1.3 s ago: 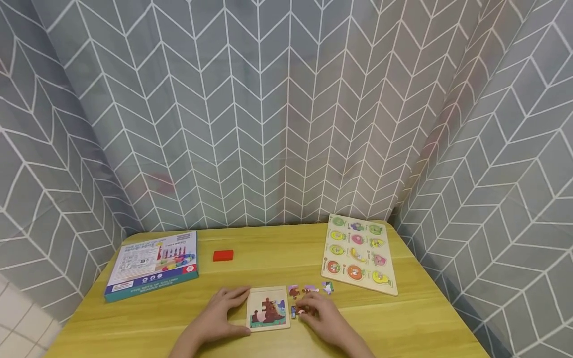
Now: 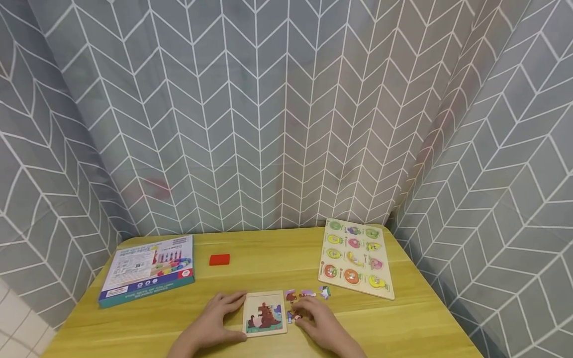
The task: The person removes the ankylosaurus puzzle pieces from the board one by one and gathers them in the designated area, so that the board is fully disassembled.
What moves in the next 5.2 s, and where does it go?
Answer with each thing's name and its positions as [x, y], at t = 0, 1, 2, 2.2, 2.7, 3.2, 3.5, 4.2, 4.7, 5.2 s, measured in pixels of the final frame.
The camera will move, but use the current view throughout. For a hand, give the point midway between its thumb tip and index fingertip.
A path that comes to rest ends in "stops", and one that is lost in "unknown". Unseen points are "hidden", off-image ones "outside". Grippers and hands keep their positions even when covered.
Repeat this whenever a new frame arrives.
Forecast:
right hand: [289, 317] [262, 297] [259, 311] [260, 311] [261, 311] [262, 310] [260, 312] [259, 312] [260, 310] [260, 307]

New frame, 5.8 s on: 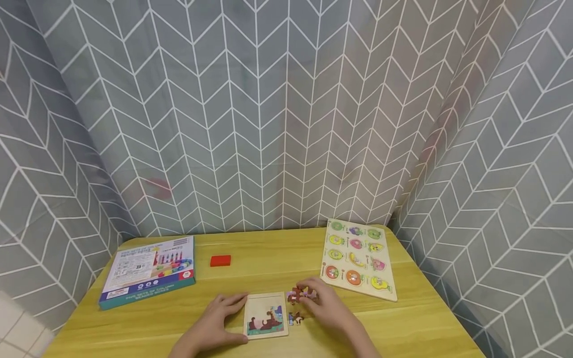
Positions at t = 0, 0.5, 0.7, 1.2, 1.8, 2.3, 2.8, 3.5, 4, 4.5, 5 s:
brown jigsaw piece: [299, 294] [314, 305] [312, 311] [312, 317] stops
right hand: [294, 294] [310, 305] [309, 313] [308, 317] [308, 316] [305, 309] [281, 293] [273, 316] stops

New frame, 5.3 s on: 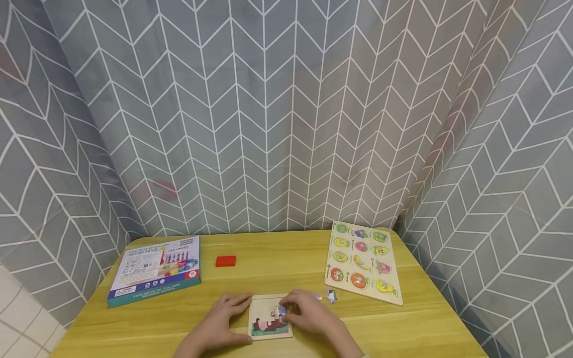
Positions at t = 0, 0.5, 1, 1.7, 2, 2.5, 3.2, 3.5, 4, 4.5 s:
blue and purple jigsaw edge piece: [281, 311] [281, 310] [309, 293] [336, 310] [335, 315] stops
right hand: [277, 314] [278, 311] [308, 295] [335, 313] [333, 317] [333, 316] [334, 315] [324, 306] [277, 295] [254, 320]

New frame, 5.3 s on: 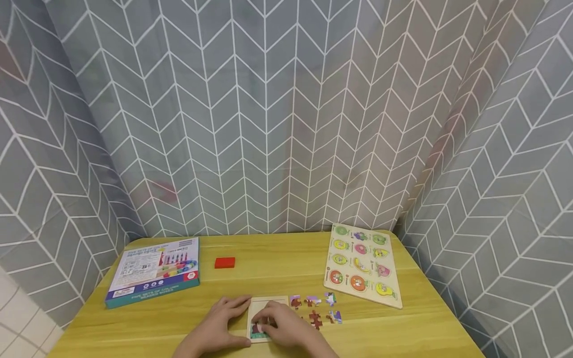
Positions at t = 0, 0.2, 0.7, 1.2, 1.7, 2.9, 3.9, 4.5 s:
teal and brown jigsaw corner piece: [255, 331] [255, 331] [256, 331] [256, 331] [257, 330] [257, 329] [263, 319] [302, 316]
right hand: [252, 328] [251, 328] [253, 327] [255, 327] [255, 327] [252, 334] [256, 318] [298, 317]

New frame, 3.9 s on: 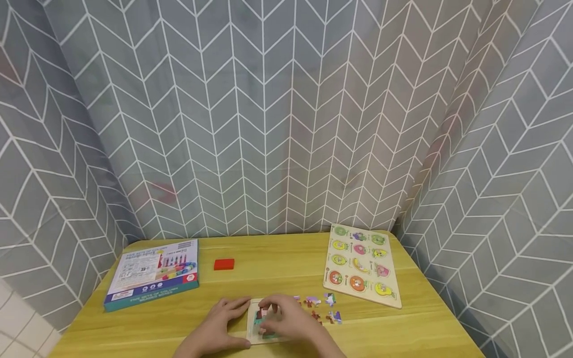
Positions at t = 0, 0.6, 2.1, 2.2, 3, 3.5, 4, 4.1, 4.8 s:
teal and brown jigsaw corner piece: [262, 320] [302, 317] [303, 349] stops
right hand: [256, 319] [297, 318] [299, 351] [299, 350] [292, 342] [276, 324] [262, 329] [263, 332] [264, 336]

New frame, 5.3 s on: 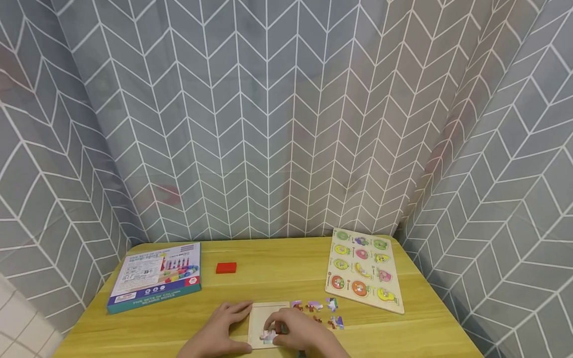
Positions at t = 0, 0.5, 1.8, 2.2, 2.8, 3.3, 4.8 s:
brown, pink and teal jigsaw edge piece: [269, 337] [268, 337] [269, 336] [272, 329] [315, 327] [322, 346] [323, 351]
right hand: [266, 339] [265, 341] [265, 338] [268, 331] [309, 330] [320, 351] [320, 352]

